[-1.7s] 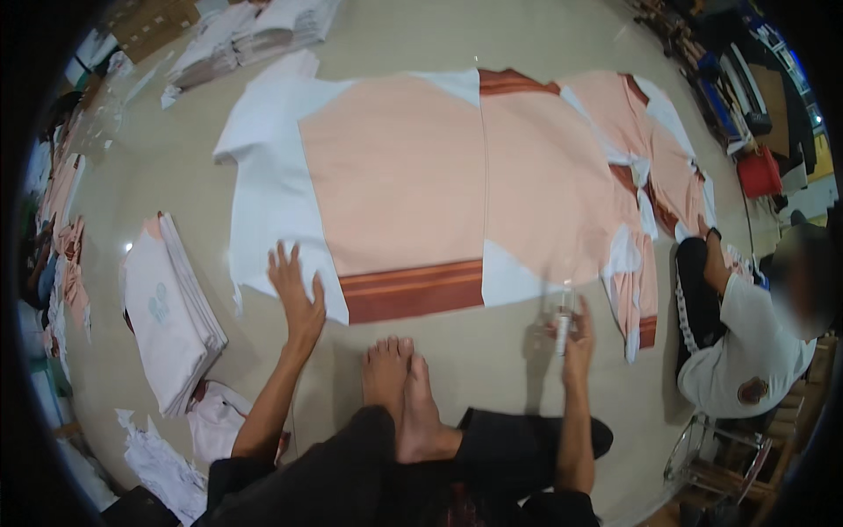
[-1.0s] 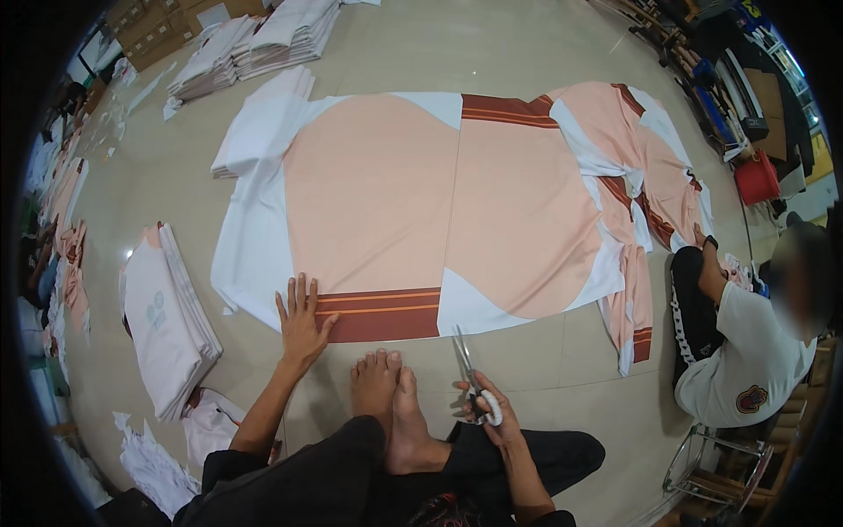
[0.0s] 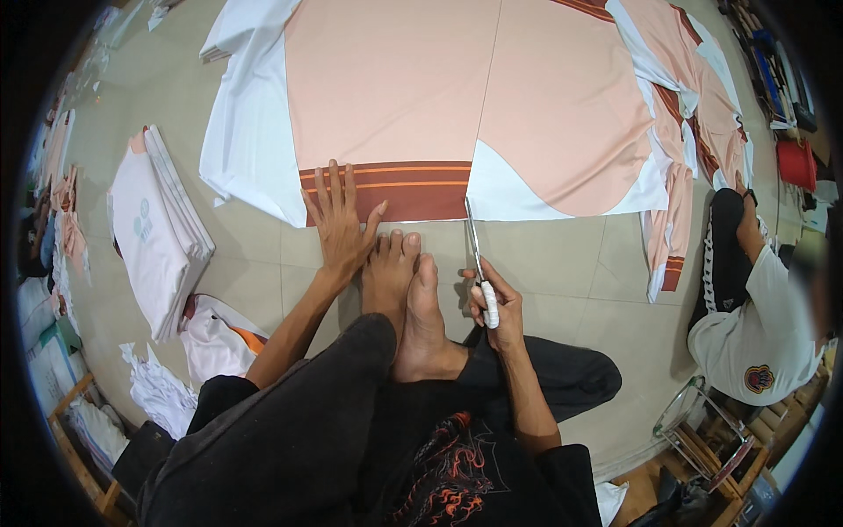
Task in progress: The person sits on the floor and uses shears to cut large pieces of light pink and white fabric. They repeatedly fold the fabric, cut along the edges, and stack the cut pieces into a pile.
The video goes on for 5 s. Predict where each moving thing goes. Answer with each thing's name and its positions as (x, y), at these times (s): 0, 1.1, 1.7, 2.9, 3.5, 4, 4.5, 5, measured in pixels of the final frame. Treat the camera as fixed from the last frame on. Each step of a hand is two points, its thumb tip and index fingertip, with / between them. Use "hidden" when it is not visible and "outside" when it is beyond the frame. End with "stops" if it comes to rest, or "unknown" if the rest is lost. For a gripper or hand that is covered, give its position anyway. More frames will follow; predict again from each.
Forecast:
shears with white-wrapped handle: (482, 278) (463, 260) (466, 253) (476, 194) (482, 164) (487, 138) (492, 113) (496, 92)
right hand: (471, 290)/(479, 258) (450, 267)/(466, 245) (453, 260)/(468, 237) (463, 200)/(477, 185) (466, 170)/(481, 157) (472, 145)/(486, 133) (478, 116)/(489, 109) (484, 96)/(494, 89)

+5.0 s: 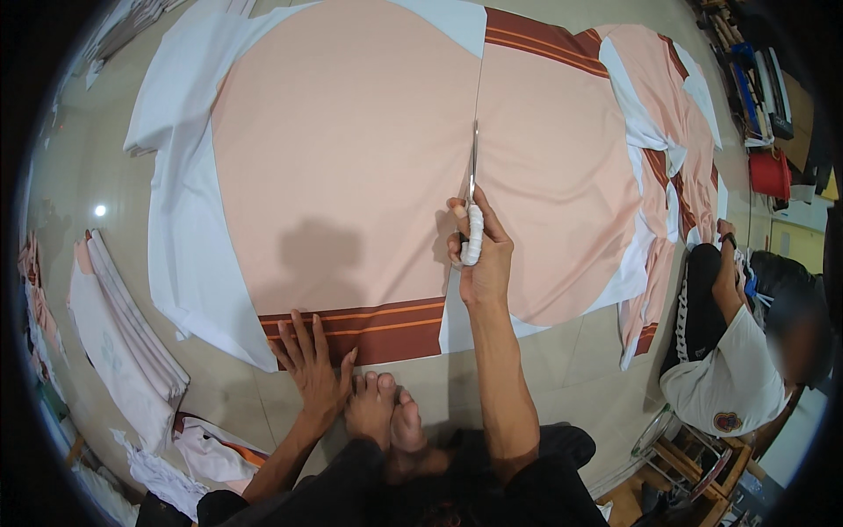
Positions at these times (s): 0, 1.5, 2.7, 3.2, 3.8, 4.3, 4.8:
shears with white-wrapped handle: (473, 200) (483, 108) (492, 58) (516, 43) (610, 209) (499, 323) (542, 355)
pink sleeve panel with maroon cuff: (345, 179) (345, 179) (345, 179) (345, 179) (345, 179) (353, 161) (371, 204)
pink sleeve panel with maroon cuff: (556, 182) (556, 182) (556, 182) (556, 182) (548, 183) (628, 237) (628, 237)
white fabric offcut: (190, 237) (190, 237) (190, 237) (190, 237) (190, 237) (201, 239) (191, 315)
left hand: (348, 352)/(311, 316) (351, 359)/(312, 325) (350, 364)/(314, 327) (352, 366)/(313, 330) (349, 352)/(312, 317) (197, 293)/(163, 295) (170, 364)/(172, 357)
right hand: (459, 212)/(469, 189) (479, 120)/(480, 99) (485, 56)/(484, 51) (517, 39)/(507, 41) (599, 225)/(616, 203) (490, 334)/(509, 303) (524, 377)/(542, 332)

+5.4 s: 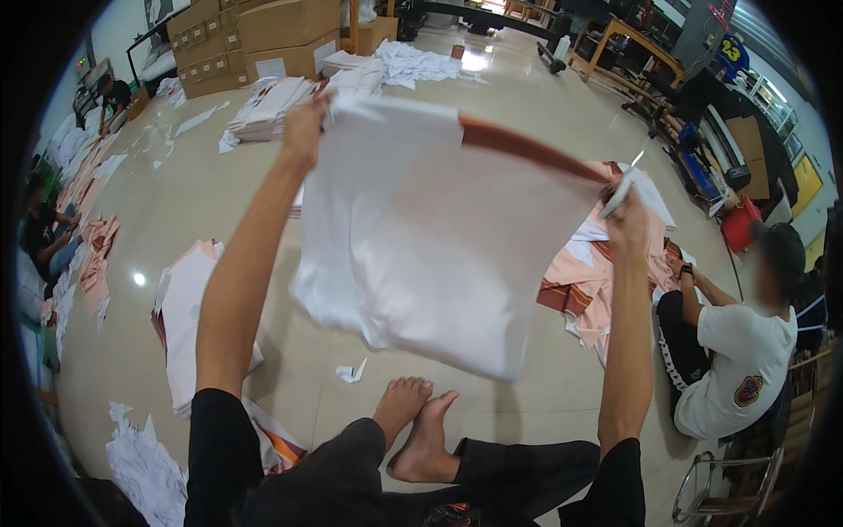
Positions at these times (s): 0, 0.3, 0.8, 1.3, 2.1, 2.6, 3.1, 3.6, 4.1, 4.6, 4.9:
shears with white-wrapped handle: (623, 184) (692, 239) (559, 323) (544, 340) (449, 416) (443, 412) (463, 406) (463, 404) (456, 389) (452, 374) (448, 359)
pink sleeve panel with maroon cuff: (461, 237) (521, 181) (477, 258) (478, 269) (482, 278) stops
white fabric offcut: (358, 217) (374, 132) (380, 252) (383, 269) (380, 303) stops
left hand: (327, 104)/(337, 93) (287, 84)/(300, 67) (348, 293)/(351, 283) (358, 331)/(356, 316) (359, 357)/(356, 339) (361, 357)/(360, 340) (381, 363)/(364, 332) (383, 366)/(363, 334) stops
right hand: (623, 184)/(619, 178) (678, 251)/(689, 224) (547, 333)/(558, 320) (540, 355)/(551, 337) (447, 422)/(453, 406) (433, 420)/(444, 401) (460, 413)/(460, 395) (457, 413)/(459, 393) (450, 398)/(453, 377) (445, 382)/(449, 364) (443, 367)/(446, 350)

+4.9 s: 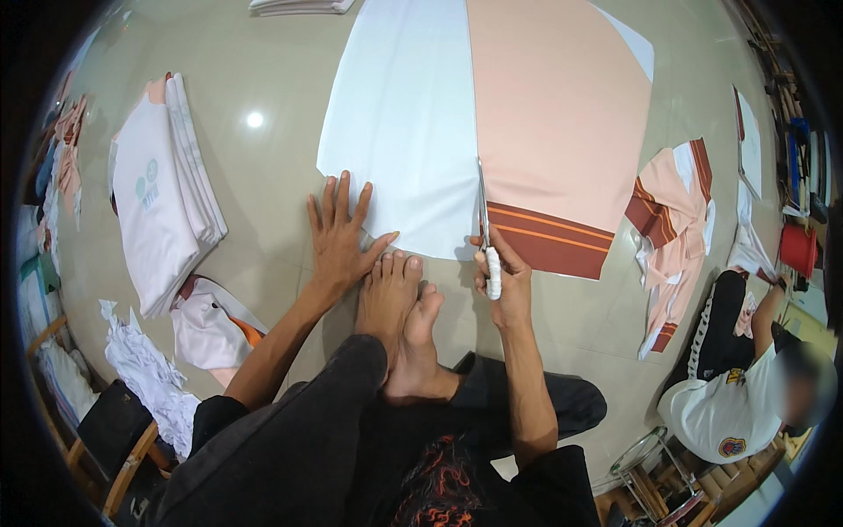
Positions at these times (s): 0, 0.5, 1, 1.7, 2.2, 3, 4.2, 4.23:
shears with white-wrapped handle: (487, 242) (486, 217) (488, 188) (489, 124) (489, 101) (480, 48) (607, 270) (598, 266)
pink sleeve panel with maroon cuff: (556, 132) (556, 132) (556, 132) (556, 132) (556, 132) (556, 132) (473, 200) (474, 200)
right hand: (478, 255)/(487, 225) (472, 229)/(485, 199) (476, 197)/(485, 171) (477, 132)/(485, 115) (480, 107)/(483, 92) (469, 55)/(473, 41) (594, 283)/(625, 267) (589, 276)/(619, 257)

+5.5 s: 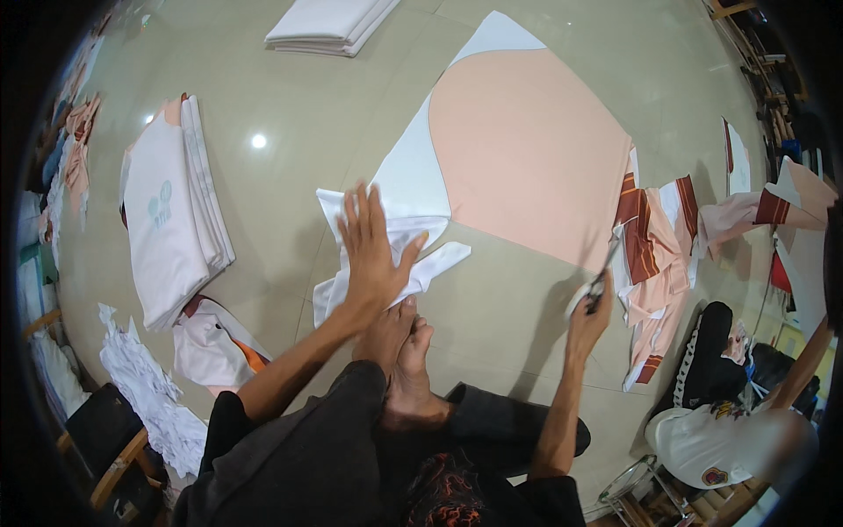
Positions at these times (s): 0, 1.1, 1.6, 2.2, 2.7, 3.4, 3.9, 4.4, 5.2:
shears with white-wrapped handle: (595, 286) (459, 283) (457, 283) (467, 254) (461, 233) (438, 211) (421, 179) (412, 154) (486, 183)
white fabric offcut: (406, 244) (393, 254) (393, 254) (393, 254) (393, 254) (393, 254) (393, 254) (393, 254) (323, 317)
right hand: (582, 294)/(603, 272) (450, 298)/(460, 263) (448, 295)/(458, 261) (460, 267)/(462, 236) (451, 249)/(456, 218) (425, 221)/(435, 194) (405, 187)/(420, 169) (396, 158)/(413, 147) (484, 209)/(508, 175)

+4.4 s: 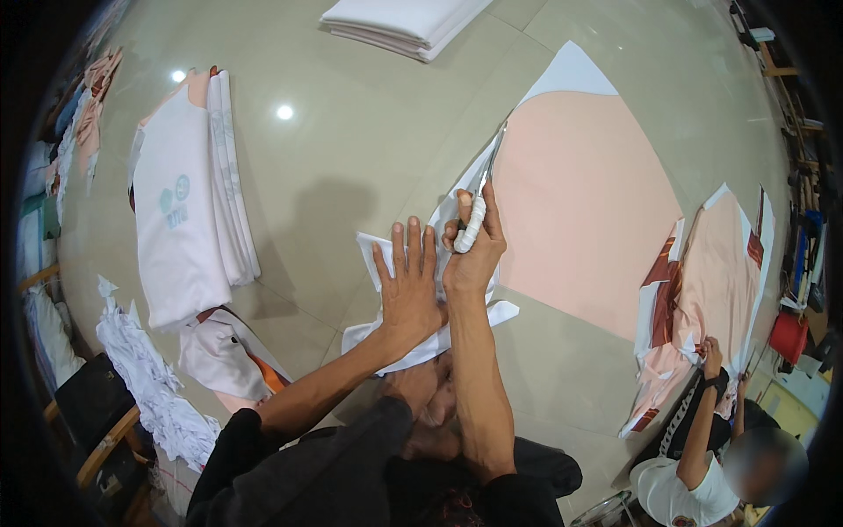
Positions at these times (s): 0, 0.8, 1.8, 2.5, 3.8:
shears with white-wrapped handle: (481, 195) (553, 244) (666, 273) (506, 381) (507, 339)
pink sleeve panel with maroon cuff: (582, 204) (582, 204) (571, 229) (584, 247) (580, 247)
white fabric offcut: (415, 290) (354, 348) (394, 374) stops
left hand: (454, 296)/(424, 230) (337, 338)/(296, 311) (549, 169)/(567, 131) (496, 199)/(512, 171) (489, 261)/(481, 264)
right hand: (466, 200)/(480, 184) (544, 269)/(576, 241) (648, 282)/(671, 272) (497, 398)/(505, 360) (496, 356)/(504, 322)

